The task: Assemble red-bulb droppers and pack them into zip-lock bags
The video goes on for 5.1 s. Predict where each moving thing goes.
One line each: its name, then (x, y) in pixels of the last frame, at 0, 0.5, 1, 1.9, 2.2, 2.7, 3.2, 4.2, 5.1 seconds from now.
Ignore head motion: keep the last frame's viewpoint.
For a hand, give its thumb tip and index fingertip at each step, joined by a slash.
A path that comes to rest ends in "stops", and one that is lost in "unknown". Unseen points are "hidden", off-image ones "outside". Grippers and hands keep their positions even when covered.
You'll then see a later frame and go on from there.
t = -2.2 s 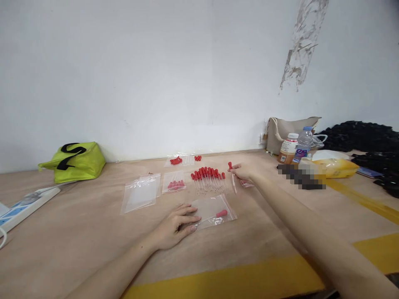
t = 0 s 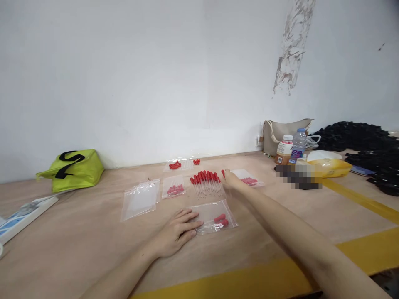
red-bulb dropper: (224, 177) (232, 197) (216, 211) (211, 212) (211, 212) (211, 212) hidden hidden hidden
red-bulb dropper: hidden hidden (220, 184) (229, 179) (231, 177) (234, 196) (220, 209) hidden hidden
red-bulb dropper: hidden hidden hidden hidden (227, 182) (227, 182) (227, 182) (230, 181) (240, 189)
left hand: (195, 232)/(204, 222) (195, 232)/(203, 223) (195, 232)/(201, 212) (196, 233)/(204, 221) (196, 232)/(204, 221) stops
right hand: (220, 181)/(221, 175) (234, 189)/(236, 186) (222, 208)/(218, 208) unknown

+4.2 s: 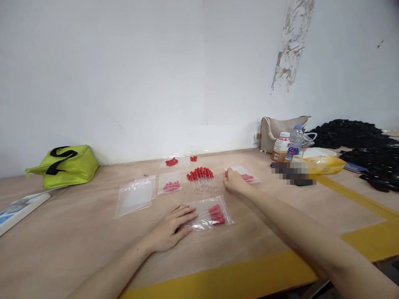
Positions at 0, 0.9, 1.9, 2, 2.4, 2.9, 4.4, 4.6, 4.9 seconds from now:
clear zip-lock bag: (209, 213) (209, 213) (208, 212) (208, 212) (207, 212) (209, 211) (243, 174) stops
red-bulb dropper: (226, 178) (235, 186) (226, 195) (225, 196) (214, 205) hidden hidden hidden hidden
right hand: (227, 181)/(227, 176) (235, 184)/(239, 173) (230, 189)/(233, 186) (229, 189)/(233, 187) (218, 202)/(218, 200) (219, 193)/(220, 194) (216, 179)/(216, 179) (214, 179)/(214, 177) (209, 178)/(210, 176)

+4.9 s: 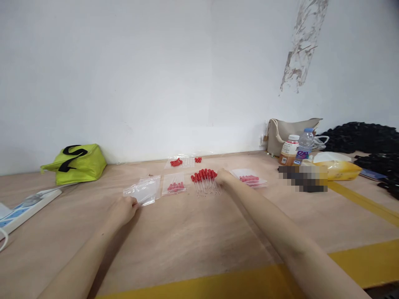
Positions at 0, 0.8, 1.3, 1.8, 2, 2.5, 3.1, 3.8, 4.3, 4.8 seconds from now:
clear zip-lock bag: (141, 193) (207, 220) (208, 219) (208, 219) (209, 219) (208, 218) (207, 216) (210, 216) stops
red-bulb dropper: (218, 180) (232, 191) (227, 196) (234, 192) (233, 194) (226, 200) (219, 213) (213, 219) stops
left hand: (139, 204)/(135, 212) (188, 223)/(196, 213) (197, 237)/(203, 215) (195, 239)/(201, 216) (195, 238)/(201, 217) (195, 239)/(201, 217) (196, 237)/(204, 215) (191, 230)/(199, 224) stops
right hand: (213, 180)/(214, 178) (232, 190)/(236, 178) (227, 190)/(234, 186) (239, 181)/(243, 178) (238, 183)/(241, 180) (234, 188)/(237, 185) (225, 214)/(226, 207) (229, 189)/(229, 187) unknown

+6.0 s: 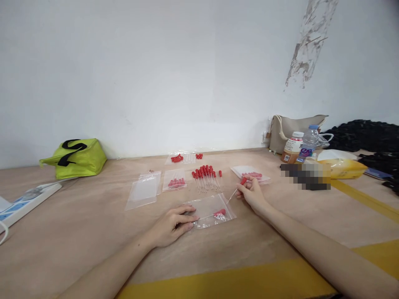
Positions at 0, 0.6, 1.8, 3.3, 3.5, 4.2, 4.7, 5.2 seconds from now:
red-bulb dropper: (237, 189) (217, 207) hidden hidden hidden hidden hidden hidden
red-bulb dropper: (221, 179) (221, 179) (222, 175) (216, 208) (208, 205) stops
red-bulb dropper: hidden hidden hidden hidden hidden (210, 175) (239, 187) (224, 194)
left hand: (192, 225)/(201, 219) (191, 224)/(197, 202) (190, 224)/(201, 216) (191, 222)/(199, 207) (191, 222)/(201, 213) (190, 224)/(200, 216) (190, 223)/(199, 212) (191, 222)/(200, 212)
right hand: (236, 184)/(243, 178) (225, 205)/(224, 202) (219, 176)/(219, 173) (222, 205)/(219, 209) (224, 192)/(224, 194) (209, 167)/(208, 168) (243, 170)/(247, 172) (233, 185)/(236, 186)

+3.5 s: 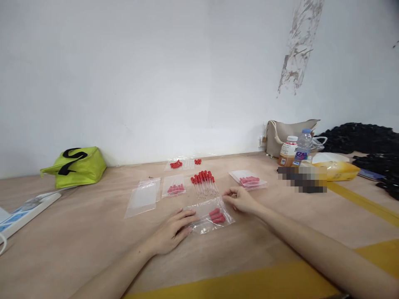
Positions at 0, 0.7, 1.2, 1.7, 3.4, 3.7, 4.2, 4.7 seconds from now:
red-bulb dropper: hidden (209, 179) (237, 191) (223, 199) hidden hidden hidden hidden
red-bulb dropper: hidden hidden hidden hidden (212, 181) (231, 186) (235, 198) (225, 210)
right hand: (224, 197)/(224, 198) (208, 172)/(207, 172) (241, 175)/(245, 177) (231, 190)/(235, 191) (210, 179)/(211, 179) (231, 185)/(233, 172) (232, 196)/(238, 187) (231, 212)/(231, 206)

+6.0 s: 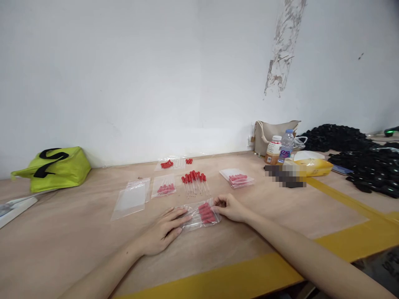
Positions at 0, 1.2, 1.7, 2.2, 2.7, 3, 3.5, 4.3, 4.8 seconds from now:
clear zip-lock bag: (199, 214) (206, 219) (217, 178) (167, 185) (163, 185) stops
clear zip-lock bag: (131, 200) (131, 200) (131, 200) (134, 195) (164, 202) (188, 208) (194, 214) (198, 216) (199, 215)
red-bulb dropper: hidden hidden hidden hidden hidden (206, 183) (216, 184) (224, 195) (212, 212)
left hand: (181, 229)/(193, 218) (182, 233)/(194, 217) (153, 207)/(153, 195) (135, 206)/(135, 201) unknown
right hand: (211, 210)/(213, 210) (211, 209)/(214, 212) (226, 172)/(227, 173) (171, 181)/(175, 183) (211, 182)/(211, 185) (210, 183)/(211, 186) (214, 184)/(213, 177) (222, 194)/(227, 181) (219, 207)/(224, 200)

